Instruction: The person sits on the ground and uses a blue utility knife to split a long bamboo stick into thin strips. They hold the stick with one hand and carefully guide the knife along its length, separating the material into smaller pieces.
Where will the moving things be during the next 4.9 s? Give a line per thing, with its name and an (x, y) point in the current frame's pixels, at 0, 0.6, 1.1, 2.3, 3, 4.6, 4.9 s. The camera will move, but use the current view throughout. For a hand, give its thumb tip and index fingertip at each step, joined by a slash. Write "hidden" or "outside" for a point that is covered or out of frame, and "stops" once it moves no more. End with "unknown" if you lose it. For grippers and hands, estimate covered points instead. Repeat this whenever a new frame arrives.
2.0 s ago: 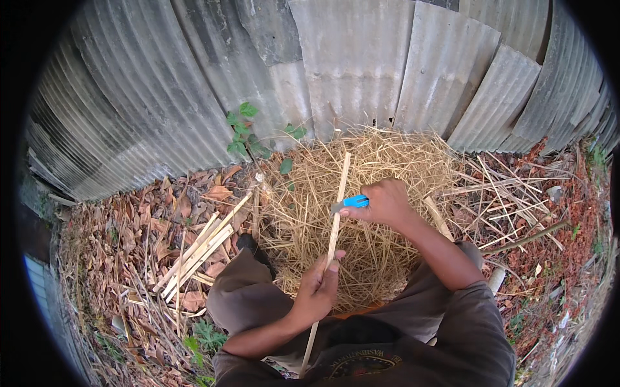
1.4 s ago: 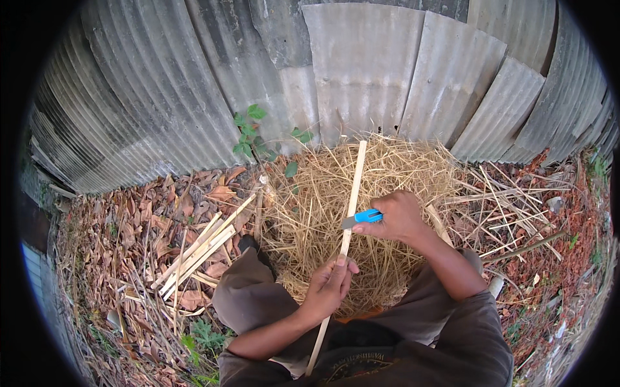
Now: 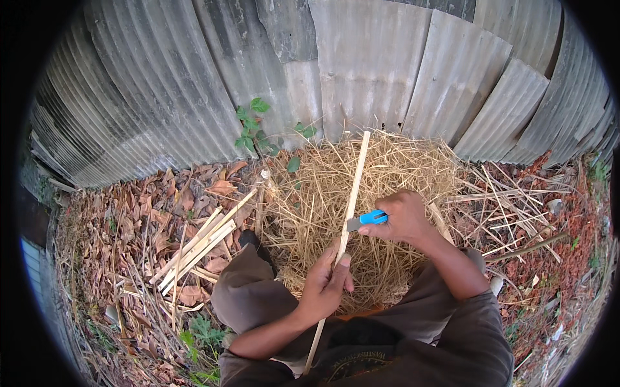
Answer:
long bamboo strip: (343, 244) (357, 252) (347, 245) (340, 249) (364, 258) (379, 277) (336, 246)
blue utility knife: (372, 219) (394, 168) (369, 217) (366, 213) (429, 157) (447, 133) (392, 200)
left hand: (346, 258)/(346, 236) (357, 270)/(359, 246) (349, 266)/(350, 244) (343, 262)/(347, 248) (360, 281)/(363, 258) (368, 292)/(373, 266) (338, 263)/(339, 239)
right hand: (361, 227)/(391, 215) (376, 178)/(401, 181) (357, 230)/(382, 215) (353, 223)/(384, 212) (410, 148)/(422, 173) (439, 121)/(446, 151) (382, 206)/(407, 205)

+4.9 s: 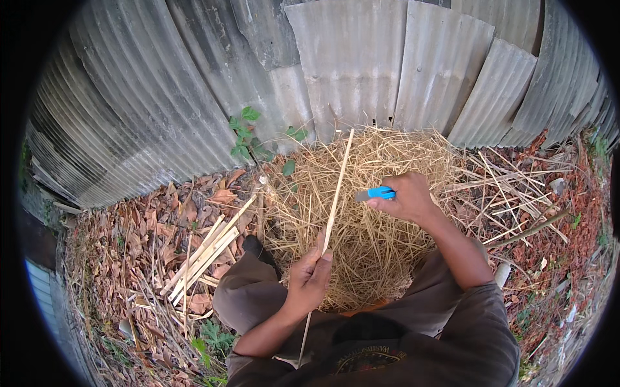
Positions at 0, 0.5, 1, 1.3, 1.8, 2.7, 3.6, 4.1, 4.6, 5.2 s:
long bamboo strip: (326, 242) (345, 248) (339, 239) (334, 243) (342, 250) (339, 249) (319, 243) (327, 242) (323, 244) (323, 247)
blue utility knife: (380, 193) (380, 158) (362, 201) (356, 210) (374, 161) (374, 173) (407, 136) (347, 221) (352, 185) (350, 190)
left hand: (330, 258)/(330, 236) (344, 258)/(349, 238) (340, 255)/(342, 234) (336, 260)/(339, 241) (346, 266)/(345, 242) (334, 261)/(345, 256) (321, 264)/(327, 243) (325, 259)/(331, 241) (323, 262)/(323, 239) (326, 259)/(326, 238)
right hand: (369, 199)/(396, 197) (365, 168)/(393, 174) (350, 209)/(378, 199) (344, 219)/(375, 206) (362, 172)/(389, 174) (353, 193)/(383, 192) (401, 139)/(414, 163) (338, 225)/(373, 210) (339, 204)/(373, 197) (339, 206)/(372, 192)

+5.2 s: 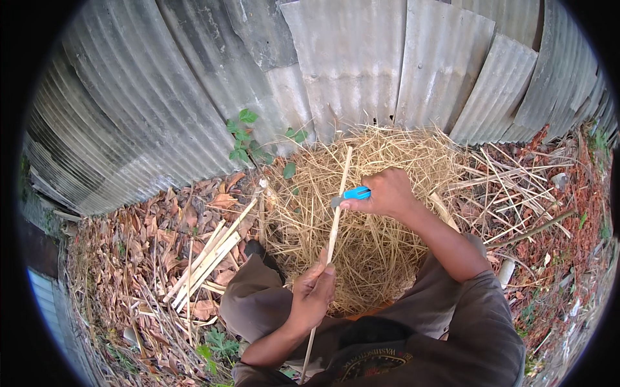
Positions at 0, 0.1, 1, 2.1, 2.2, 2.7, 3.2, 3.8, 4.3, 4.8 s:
long bamboo strip: (329, 255) (334, 253) (340, 251) (336, 252) (334, 251) (338, 249) (335, 254) (335, 255) (369, 267) (340, 252)
blue utility knife: (356, 194) (360, 187) (371, 188) (359, 204) (359, 198) (384, 183) (365, 189) (366, 182) (420, 129) (370, 189)
left hand: (333, 268)/(332, 246) (335, 266)/(336, 243) (336, 270)/(339, 246) (336, 269)/(336, 247) (336, 266)/(338, 244) (335, 272)/(338, 247) (333, 270)/(340, 253) (338, 270)/(338, 245) (353, 281)/(355, 255) (335, 263)/(346, 243)
right hand: (344, 212)/(378, 196) (347, 207)/(378, 190) (352, 211)/(383, 200) (346, 222)/(379, 204) (347, 214)/(379, 198) (372, 187)/(394, 190) (348, 209)/(380, 201) (352, 200)/(382, 186) (395, 126)/(415, 150) (350, 211)/(383, 203)

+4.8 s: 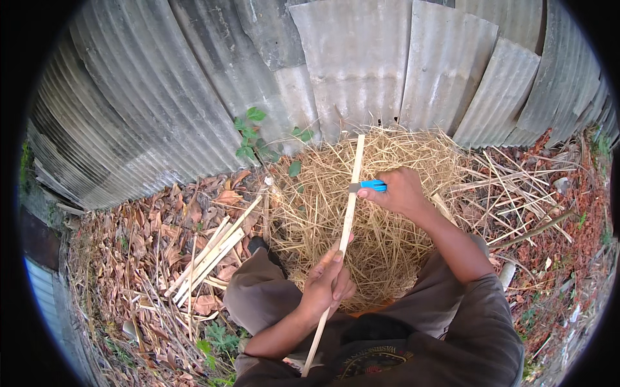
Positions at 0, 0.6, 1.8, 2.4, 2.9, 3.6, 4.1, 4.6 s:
long bamboo strip: (343, 246) (336, 248) (329, 246) (338, 257) (353, 255) (334, 249) stops
blue utility knife: (373, 186) (360, 206) (360, 200) (386, 159) (418, 134) (367, 188) (355, 224) (367, 192)
left hand: (338, 256)/(349, 237) (334, 259)/(346, 239) (323, 259)/(340, 240) (334, 267)/(350, 249) (342, 275)/(360, 256) (329, 262)/(342, 245) stops
right hand: (353, 206)/(385, 201) (349, 209)/(378, 202) (346, 217)/(375, 207) (370, 168)/(397, 175) (401, 125)/(419, 152) (350, 208)/(380, 202) (346, 224)/(375, 215) (353, 205)/(381, 204)

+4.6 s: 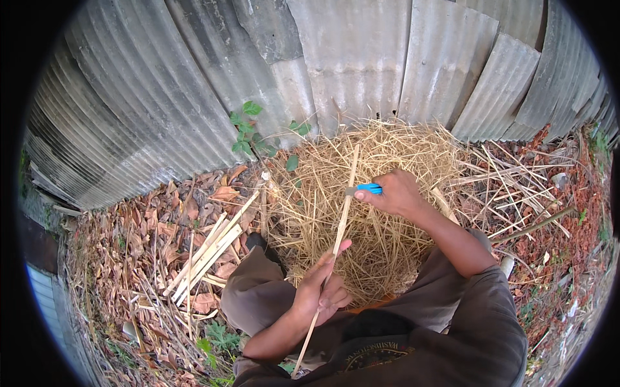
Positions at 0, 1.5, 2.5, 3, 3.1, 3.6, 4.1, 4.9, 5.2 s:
long bamboo strip: (335, 252) (342, 256) (350, 249) (342, 250) (346, 251) (345, 253) (338, 242) (336, 242) (370, 259)
blue utility knife: (368, 189) (374, 181) (388, 166) (370, 205) (383, 168) (381, 171) (380, 196) (360, 198) (408, 131)
left hand: (330, 262)/(346, 245) (338, 267)/(351, 252) (340, 269)/(356, 251) (335, 271)/(350, 253) (338, 272)/(352, 254) (337, 275)/(351, 256) (335, 268)/(339, 241) (335, 259)/(335, 235) (358, 289)/(365, 261)
right hand: (354, 201)/(382, 200) (358, 202)/(385, 203) (367, 186)/(392, 186) (359, 205)/(385, 200) (364, 190)/(390, 191) (369, 180)/(394, 186) (365, 201)/(391, 198) (347, 216)/(379, 198) (394, 128)/(419, 148)

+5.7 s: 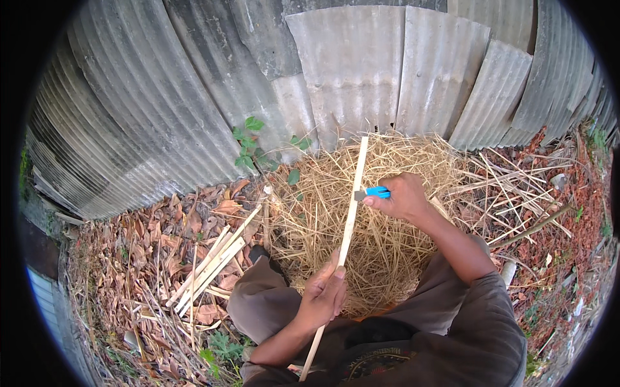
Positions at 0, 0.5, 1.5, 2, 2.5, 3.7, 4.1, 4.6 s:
long bamboo strip: (344, 251) (349, 261) (339, 248) (334, 252) (337, 254) (338, 254) (340, 259) (339, 262)
blue utility knife: (377, 193) (385, 166) (371, 190) (362, 211) (368, 201) (364, 215) (378, 182) (365, 221)
left hand: (341, 272)/(345, 248) (345, 282)/(350, 257) (340, 272)/(336, 247) (336, 271)/(331, 246) (339, 269)/(335, 245) (340, 270)/(338, 246) (340, 279)/(338, 254) (337, 278)/(337, 252)
right hand: (362, 208)/(388, 202) (372, 172)/(398, 182) (354, 209)/(384, 199) (349, 227)/(380, 212) (355, 216)/(384, 202) (352, 227)/(382, 217) (357, 209)/(387, 205) (354, 230)/(383, 217)

